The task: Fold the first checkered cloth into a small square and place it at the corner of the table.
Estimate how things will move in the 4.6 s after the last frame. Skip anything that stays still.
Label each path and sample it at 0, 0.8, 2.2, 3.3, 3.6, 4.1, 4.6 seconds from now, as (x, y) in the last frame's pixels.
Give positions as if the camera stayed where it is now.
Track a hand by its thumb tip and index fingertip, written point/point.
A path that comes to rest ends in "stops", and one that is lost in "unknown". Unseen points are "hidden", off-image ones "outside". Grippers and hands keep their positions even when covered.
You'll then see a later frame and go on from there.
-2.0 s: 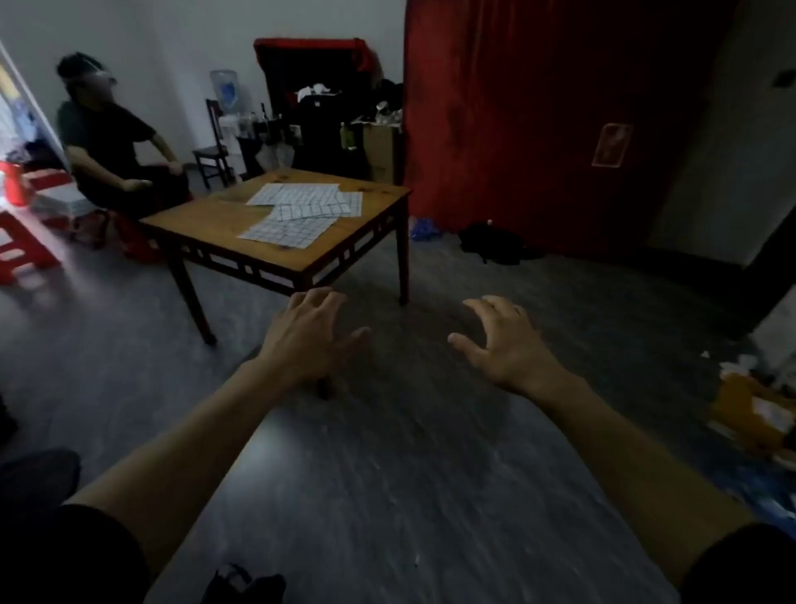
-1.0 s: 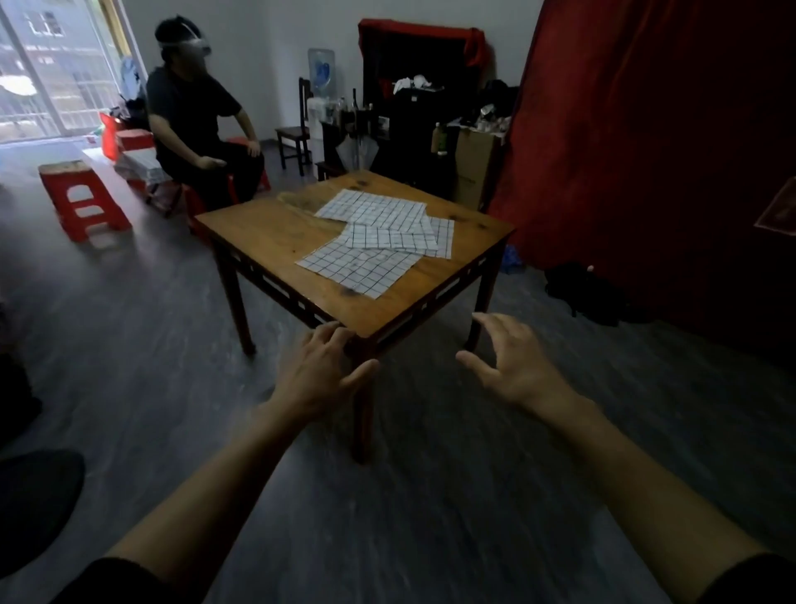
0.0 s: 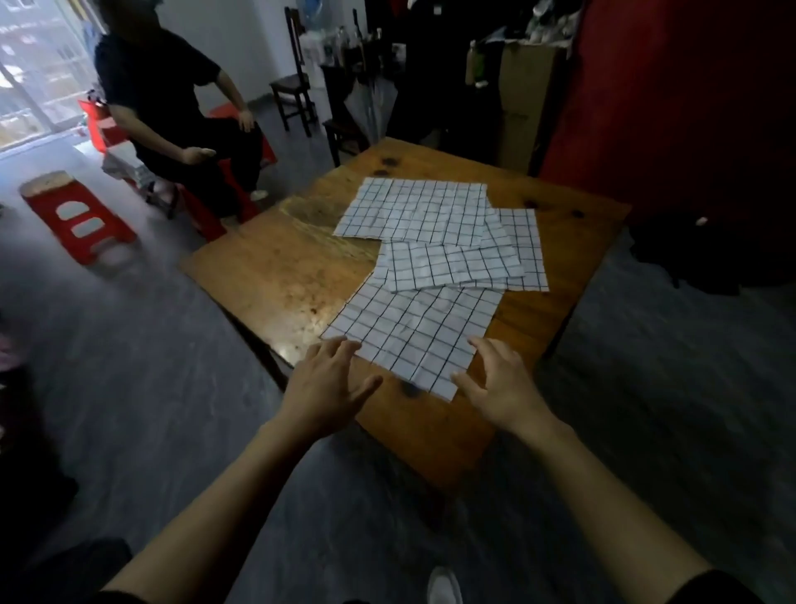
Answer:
white checkered cloth: (415, 329) (415, 329) (407, 306) (338, 323) (355, 333) (380, 335) (384, 345)
left hand: (379, 372)/(359, 340) (371, 319)/(382, 304) (363, 309)/(368, 300) (267, 290)/(276, 294) (307, 265)/(311, 268) (364, 253)/(364, 252) (331, 302)/(343, 297)
right hand: (452, 370)/(469, 331) (413, 336)/(439, 323) (415, 345)/(415, 334) (325, 372)/(320, 359) (368, 348)/(365, 339) (421, 347)/(417, 340) (373, 379)/(400, 376)

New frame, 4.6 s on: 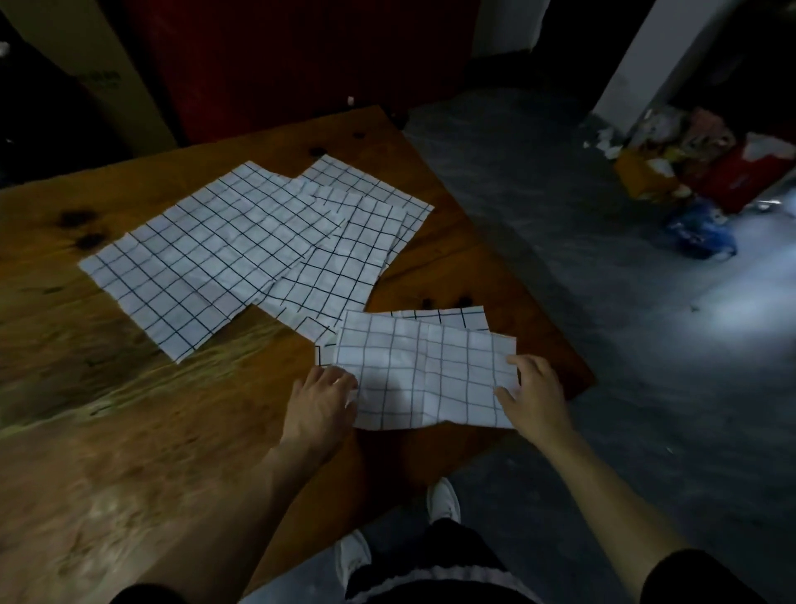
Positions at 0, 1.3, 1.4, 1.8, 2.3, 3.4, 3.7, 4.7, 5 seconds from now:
white checkered cloth: (423, 371) (405, 374) (404, 374) (404, 372) (405, 372) (426, 361) (440, 367) (403, 479) (386, 441)
left hand: (357, 402)/(356, 383) (347, 441)/(343, 406) (359, 437)/(356, 403) (345, 447)/(352, 404) (328, 436)/(342, 401) (398, 388)/(397, 355) (370, 364)/(372, 361) (288, 417)/(292, 415) (229, 381)/(229, 379)
right hand: (498, 392)/(507, 362) (498, 398)/(495, 376) (476, 408)/(470, 386) (472, 424)/(467, 393) (454, 429)/(450, 401) (440, 369)/(431, 364) (492, 356)/(484, 365) (509, 369)/(505, 376) (510, 314)/(501, 304)

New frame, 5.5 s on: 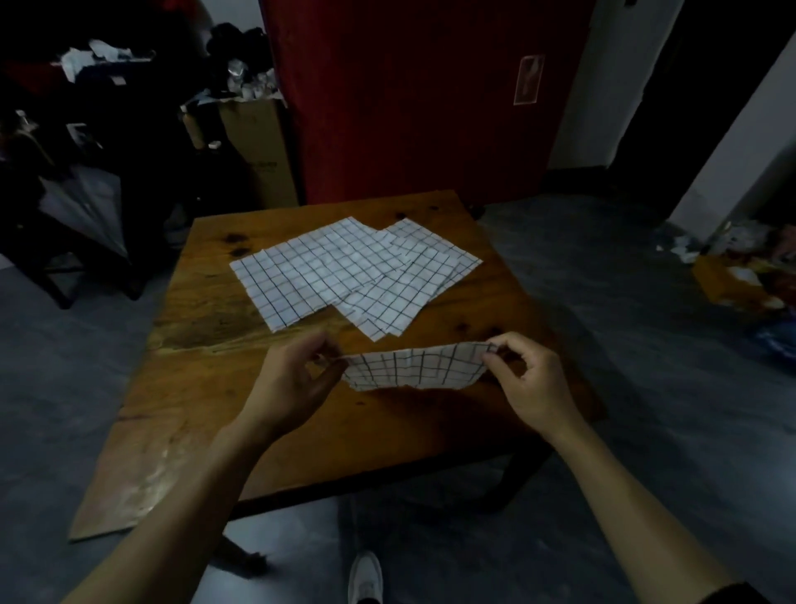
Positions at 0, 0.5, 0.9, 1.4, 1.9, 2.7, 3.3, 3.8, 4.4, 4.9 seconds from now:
white checkered cloth: (414, 369) (398, 400) (398, 400) (401, 405) (406, 408) (405, 404) (410, 399) (415, 376) (424, 347) (413, 373)
left hand: (343, 362)/(343, 359) (345, 377)/(346, 373) (359, 367)/(359, 359) (374, 439)/(384, 423) (379, 443)/(390, 422) (375, 455)/(393, 427) (383, 457)/(392, 416) (401, 407)/(398, 398) (374, 351)/(377, 344) (364, 351)/(365, 350)
right hand: (485, 354)/(482, 353) (463, 377)/(461, 385) (457, 381)/(461, 377) (449, 434)/(455, 437) (460, 447)/(460, 445) (445, 443)/(442, 426) (435, 439)/(435, 421) (416, 425)/(418, 396) (454, 340)/(453, 340) (449, 350)/(449, 341)

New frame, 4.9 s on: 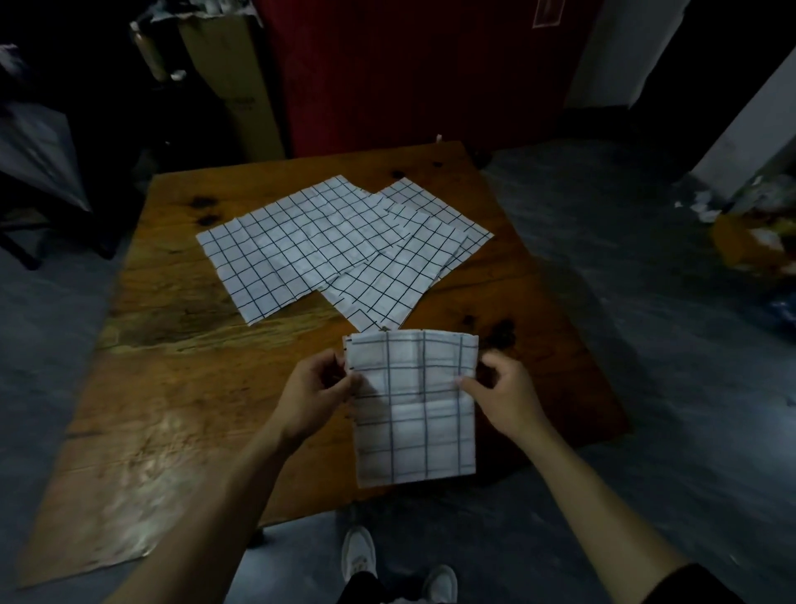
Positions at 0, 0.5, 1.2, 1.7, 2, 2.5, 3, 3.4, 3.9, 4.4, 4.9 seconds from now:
white checkered cloth: (413, 406) (405, 398) (409, 400) (405, 405) (412, 407) (405, 422) (356, 388) (221, 437) (117, 461) (90, 407) (33, 424)
left hand: (352, 377)/(354, 375) (334, 410)/(351, 397) (374, 406)/(381, 364) (376, 409)/(381, 363) (380, 392)/(386, 356) (370, 382)/(375, 367) (323, 370)/(323, 363) (143, 438)/(153, 438) outside/(2, 489) outside outside
right hand: (458, 376)/(458, 363) (454, 416)/(442, 389) (427, 399)/(431, 368) (421, 400)/(427, 363) (434, 387)/(435, 356) (432, 396)/(429, 374) (341, 363)/(346, 363) (159, 428)/(167, 430) (47, 439)/(50, 437) (44, 380)/(42, 376) outside

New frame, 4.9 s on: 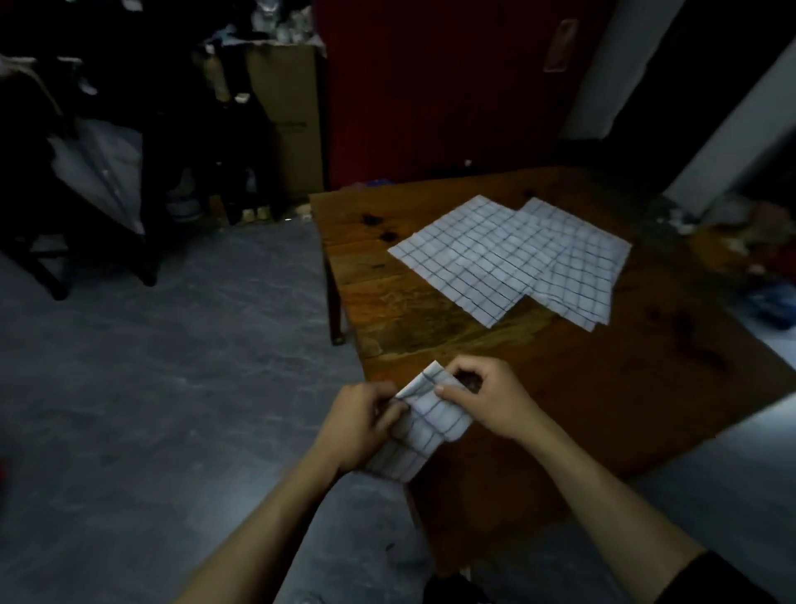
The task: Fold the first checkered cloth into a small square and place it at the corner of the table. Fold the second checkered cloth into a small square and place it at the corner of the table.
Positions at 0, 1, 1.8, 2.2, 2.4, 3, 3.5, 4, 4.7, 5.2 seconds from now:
white checkered cloth: (418, 422) (472, 481) (461, 477) (472, 470) stops
left hand: (404, 402)/(393, 417) (459, 452)/(458, 441) (416, 443)/(428, 416) (312, 335)/(322, 309) (267, 296)/(275, 273) (302, 225)/(309, 212) (356, 213)/(370, 206) (382, 215)/(399, 210) (403, 254)/(421, 250) (414, 235)/(417, 237)
right hand: (437, 388)/(440, 386) (503, 500)/(503, 505) (472, 459)/(485, 438) (370, 351)/(387, 330) (332, 307)/(349, 289) (351, 241)/(368, 228) (402, 235)/(423, 229) (402, 243)/(424, 240) (427, 271)/(450, 272) (418, 271)/(445, 267)

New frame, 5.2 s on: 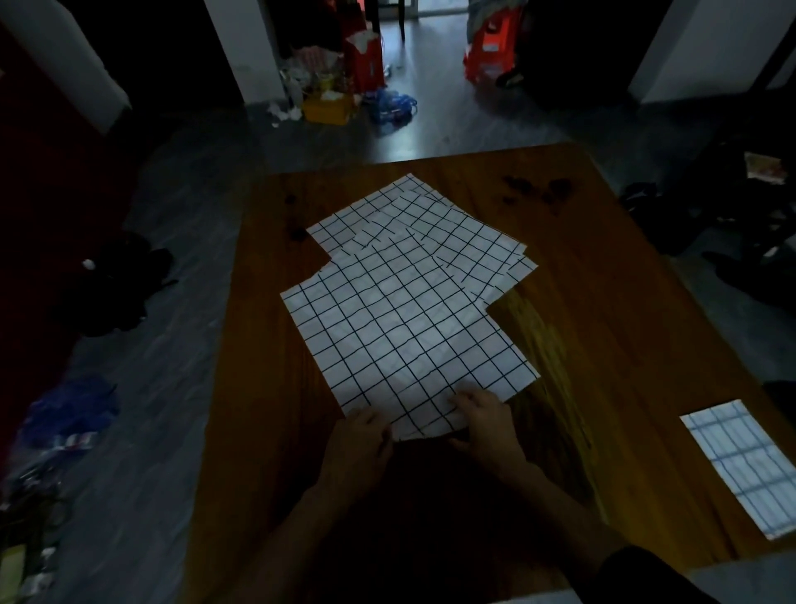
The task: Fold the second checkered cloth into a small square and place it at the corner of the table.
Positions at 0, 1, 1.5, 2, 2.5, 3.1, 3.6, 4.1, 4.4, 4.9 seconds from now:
white checkered cloth: (404, 340) (317, 462) (312, 475) (291, 451) (324, 440) (335, 432) (333, 431) (340, 436) stops
left hand: (392, 436)/(392, 431) (206, 537)/(191, 553) (163, 511)/(161, 515) (184, 394)/(180, 397) (259, 355)/(259, 355) (289, 397)/(300, 372) (218, 438)/(229, 375) (221, 430)/(237, 383) (239, 446)/(261, 420) (241, 480)/(260, 473)
right hand: (450, 445)/(449, 400) (363, 574)/(361, 567) (352, 553)/(351, 550) (331, 471)/(333, 474) (385, 434)/(384, 440) (354, 459)/(364, 443) (310, 495)/(336, 461) (312, 512)/(342, 480) (306, 505)/(332, 473) (322, 535)/(332, 512)

